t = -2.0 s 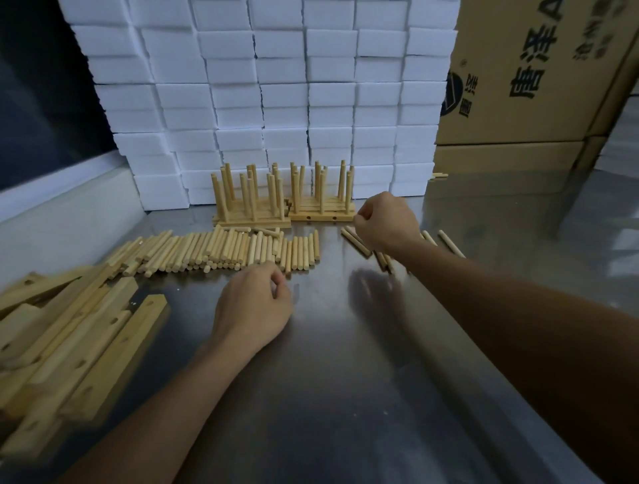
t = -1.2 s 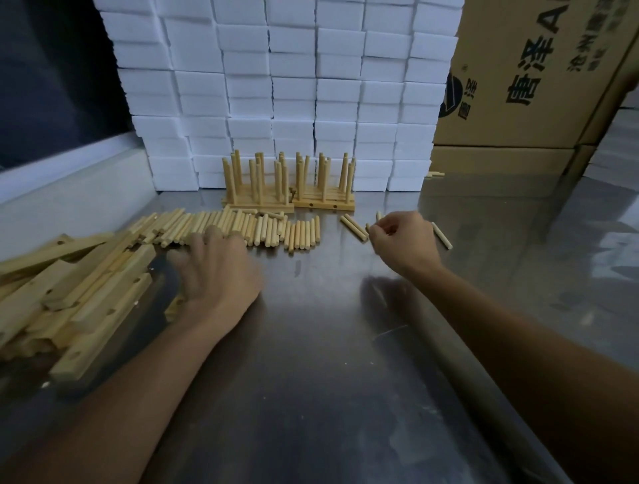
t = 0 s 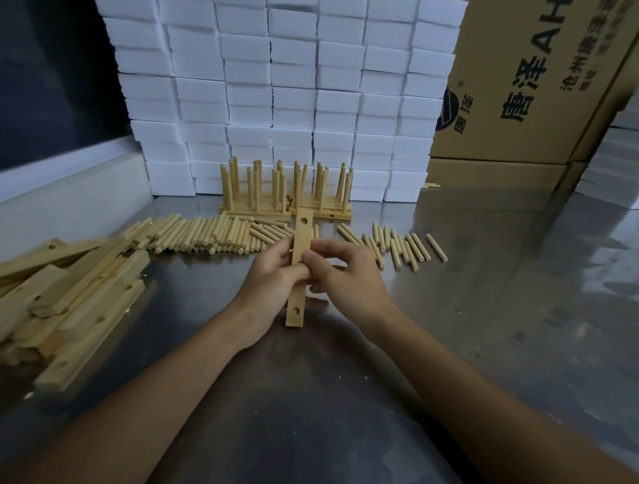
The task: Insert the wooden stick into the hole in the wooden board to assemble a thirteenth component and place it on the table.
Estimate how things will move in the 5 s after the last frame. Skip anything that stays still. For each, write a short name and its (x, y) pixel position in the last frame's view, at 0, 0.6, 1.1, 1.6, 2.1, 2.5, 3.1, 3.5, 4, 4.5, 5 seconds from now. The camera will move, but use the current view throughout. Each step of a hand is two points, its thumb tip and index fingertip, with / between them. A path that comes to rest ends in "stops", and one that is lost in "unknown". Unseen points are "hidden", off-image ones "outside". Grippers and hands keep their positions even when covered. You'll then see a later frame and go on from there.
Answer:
wooden board with holes: (300, 267) (272, 263) (276, 262) (279, 263) (278, 264) (281, 270) (297, 268) (297, 263) (308, 266) (305, 264) (313, 279)
wooden stick: (347, 237) (347, 237) (338, 237) (333, 224) (337, 256) (352, 248) (340, 249) (332, 247) (338, 252) (344, 254) (358, 229)
left hand: (313, 266)/(322, 241) (280, 242)/(291, 246) (287, 243)/(294, 249) (286, 244)/(295, 248) (290, 244)/(297, 248) (291, 243)/(301, 251) (312, 249)/(321, 235) (316, 259)/(329, 231) (320, 266)/(320, 229) (312, 268)/(336, 233) (326, 259)/(334, 255)
right hand: (310, 252)/(297, 244) (349, 243)/(356, 229) (346, 239)/(353, 242) (339, 241)/(343, 226) (343, 245)/(343, 253) (348, 258)/(350, 223) (330, 238)/(333, 240) (329, 250)/(334, 252) (338, 248)/(335, 260) (343, 247)/(338, 247) (339, 235)/(339, 229)

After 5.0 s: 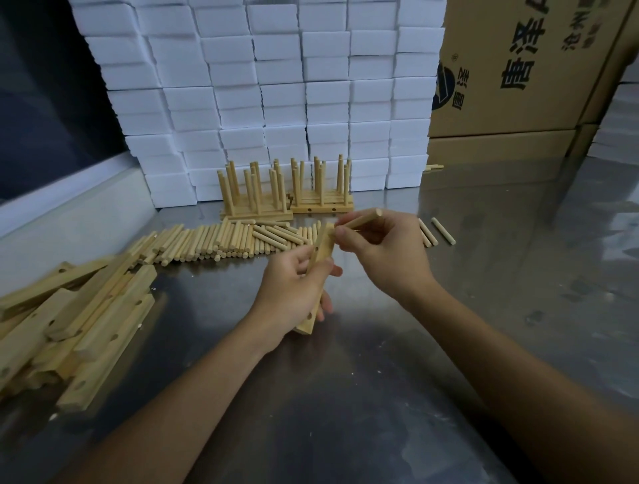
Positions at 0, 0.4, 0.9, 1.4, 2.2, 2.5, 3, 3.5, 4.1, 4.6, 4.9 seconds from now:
wooden board with holes: (316, 277) (312, 281) (288, 275) (286, 268) (285, 268) (296, 259) (304, 258) (307, 265) (313, 266) stops
wooden stick: (358, 222) (333, 214) (296, 212) (291, 207) (285, 207) (296, 196) (310, 196) (315, 201) (324, 203) (329, 202) (321, 195)
wooden stick: hidden hidden (371, 243) (369, 240) (351, 223) (347, 219) (335, 236) (319, 224) (325, 221) (326, 227) (318, 223)
left hand: (329, 256)/(336, 251) (324, 256)/(335, 257) (296, 252)/(308, 254) (291, 243)/(303, 250) (287, 253)/(303, 255) (294, 237)/(311, 246) (299, 246)/(320, 243) (299, 247)/(319, 245) (306, 251)/(323, 249) (310, 252)/(326, 254) (308, 248)/(329, 249)
right hand: (340, 230)/(339, 224) (334, 237)/(340, 222) (367, 252)/(383, 265) (394, 224)/(392, 232) (363, 230)/(358, 232) (365, 219)/(362, 218) (337, 231)/(337, 228) (319, 222)/(321, 218) (317, 219)/(329, 225) (317, 219)/(334, 229) (306, 233)/(320, 229)

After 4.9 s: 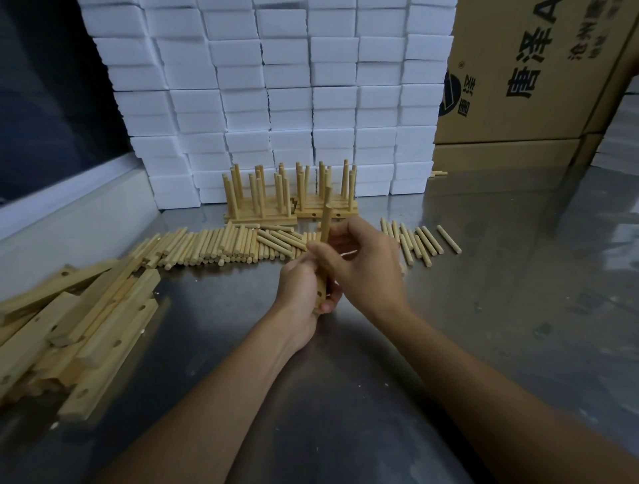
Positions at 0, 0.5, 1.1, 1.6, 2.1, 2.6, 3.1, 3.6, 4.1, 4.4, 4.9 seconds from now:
wooden board with holes: (321, 276) (309, 274) (304, 274) (301, 273) (301, 273) (300, 272) (301, 271) (303, 271) (303, 270) stops
wooden stick: (327, 202) (310, 197) (297, 198) (302, 195) (306, 196) (305, 195) (305, 195) (302, 197) (312, 209) (320, 211) (324, 212)
wooden stick: (326, 231) (309, 229) (301, 229) (303, 228) (305, 228) (304, 228) (304, 227) (303, 228) (313, 231) (321, 234) (327, 232)
wooden stick: (401, 262) (391, 264) (379, 266) (378, 241) (367, 239) (370, 232) (360, 241) (326, 257) (330, 271) (325, 282) hidden
left hand: (313, 254)/(335, 256) (302, 256)/(320, 257) (298, 255)/(317, 255) (296, 253)/(315, 253) (298, 252)/(317, 252) (297, 252)/(316, 252) (296, 253)/(316, 254) (297, 252)/(327, 251) (297, 252)/(316, 254) (302, 253)/(314, 244) (306, 257)/(320, 253)
right hand: (313, 241)/(327, 237) (347, 260)/(365, 258) (387, 274)/(381, 259) (375, 238)/(370, 222) (358, 232)/(357, 241) (369, 226)/(371, 222) (347, 249)/(352, 236) (315, 266)/(321, 256) (317, 281)/(319, 275) (319, 279)/(309, 281) (320, 283)/(322, 287)

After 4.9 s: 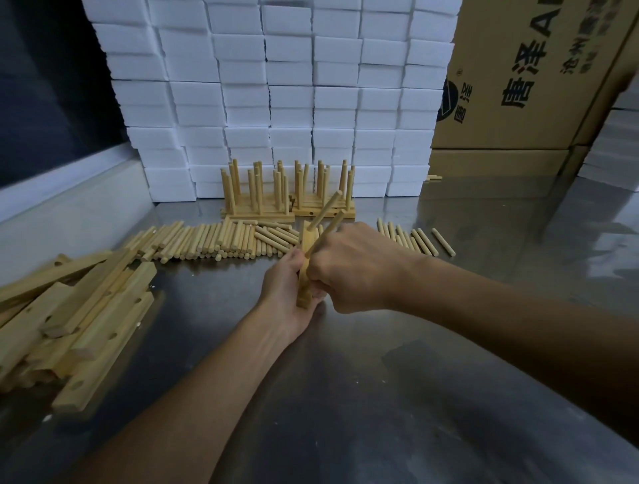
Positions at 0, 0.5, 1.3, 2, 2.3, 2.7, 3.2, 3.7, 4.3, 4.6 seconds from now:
wooden board with holes: (307, 265) (304, 265) (302, 267) (302, 258) (309, 260) (316, 258) (346, 229) (328, 214) stops
wooden stick: (326, 211) (324, 213) (305, 209) (304, 206) (302, 208) (294, 210) (322, 193) (300, 194) stops
wooden stick: (327, 231) (310, 249) (312, 227) (322, 225) (329, 225) (330, 221) (353, 199) (325, 192) stops
wooden stick: hidden hidden (321, 255) (344, 254) (362, 249) (369, 236) (388, 204) (353, 187) (354, 194) (354, 194)
left hand: (305, 255)/(320, 251) (304, 261)/(321, 248) (292, 253)/(310, 252) (298, 247)/(315, 250) (305, 244)/(315, 248) (306, 246)/(307, 242) (300, 261)/(298, 257) (309, 270)/(308, 273) stops
right hand: (321, 280)/(323, 285) (310, 278)/(323, 269) (317, 274)/(321, 278) (319, 284)/(319, 289) (338, 277)/(338, 282) (353, 266)/(350, 267) (380, 231)/(377, 231) (360, 209)/(357, 211) (362, 211)/(361, 216) (351, 227)/(348, 231)

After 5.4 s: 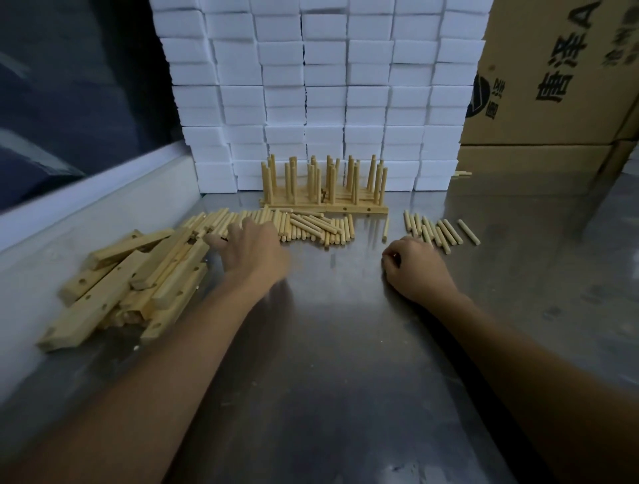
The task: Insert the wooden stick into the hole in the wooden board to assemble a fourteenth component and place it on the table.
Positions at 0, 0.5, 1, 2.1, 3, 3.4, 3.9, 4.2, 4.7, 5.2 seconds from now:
wooden board with holes: (182, 271) (182, 271) (170, 281) (283, 255) (285, 249) (285, 250) (285, 249) (281, 248) (296, 250) (304, 248)
wooden stick: hidden hidden hidden hidden hidden hidden (323, 207) (325, 233) (328, 243) (342, 228)
left hand: (278, 248)/(269, 243) (226, 250)/(226, 239) (218, 253)/(223, 244) (295, 225)/(301, 221) (288, 222)/(294, 221) (290, 229)/(297, 224) (298, 229)/(300, 229) (301, 222)/(302, 227) (319, 227)/(318, 232) (316, 226)/(326, 230)
right hand: (386, 253)/(385, 256) (388, 255)/(384, 255) (387, 255)/(383, 255) (388, 256)/(381, 257) (365, 248)/(365, 247) (307, 232)/(320, 232) (341, 212)/(339, 216) (345, 237)/(343, 240) (328, 246)/(325, 245) (339, 229)/(332, 221)

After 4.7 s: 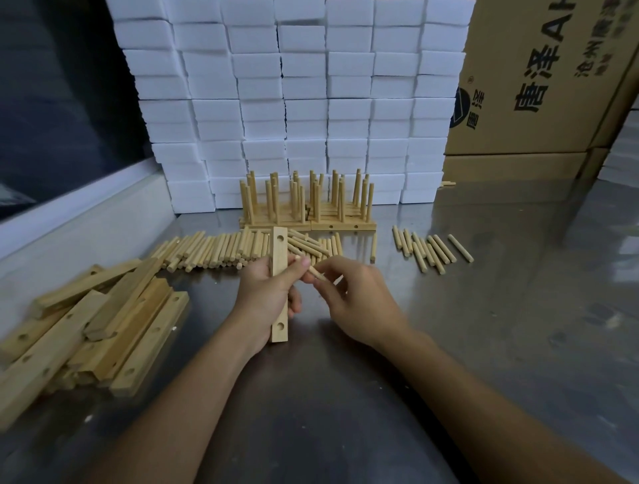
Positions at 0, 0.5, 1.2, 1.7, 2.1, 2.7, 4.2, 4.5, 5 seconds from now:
wooden board with holes: (280, 284) (288, 283) (297, 268) (309, 294) (291, 291) (276, 287) (281, 282) (282, 276) (287, 276)
wooden stick: (316, 272) (330, 256) (324, 260) (349, 241) (304, 224) (276, 225) (289, 221) (293, 219) (296, 215)
wooden stick: hidden hidden hidden hidden hidden hidden (344, 262) (361, 243) (365, 245)
left hand: (304, 255)/(303, 259) (301, 254)/(312, 257) (314, 261)/(308, 269) (313, 258)/(330, 272) (296, 261)/(313, 258) (281, 262)/(298, 257) (281, 266)/(300, 259) (277, 263)/(295, 258) (281, 259)/(301, 260)
right hand: (315, 276)/(312, 274) (327, 258)/(319, 248) (329, 256)/(321, 278) (337, 248)/(332, 243) (341, 269)/(336, 258) (308, 282)/(322, 280) (353, 245)/(355, 253) (366, 234)/(351, 247) (365, 245)/(366, 237)

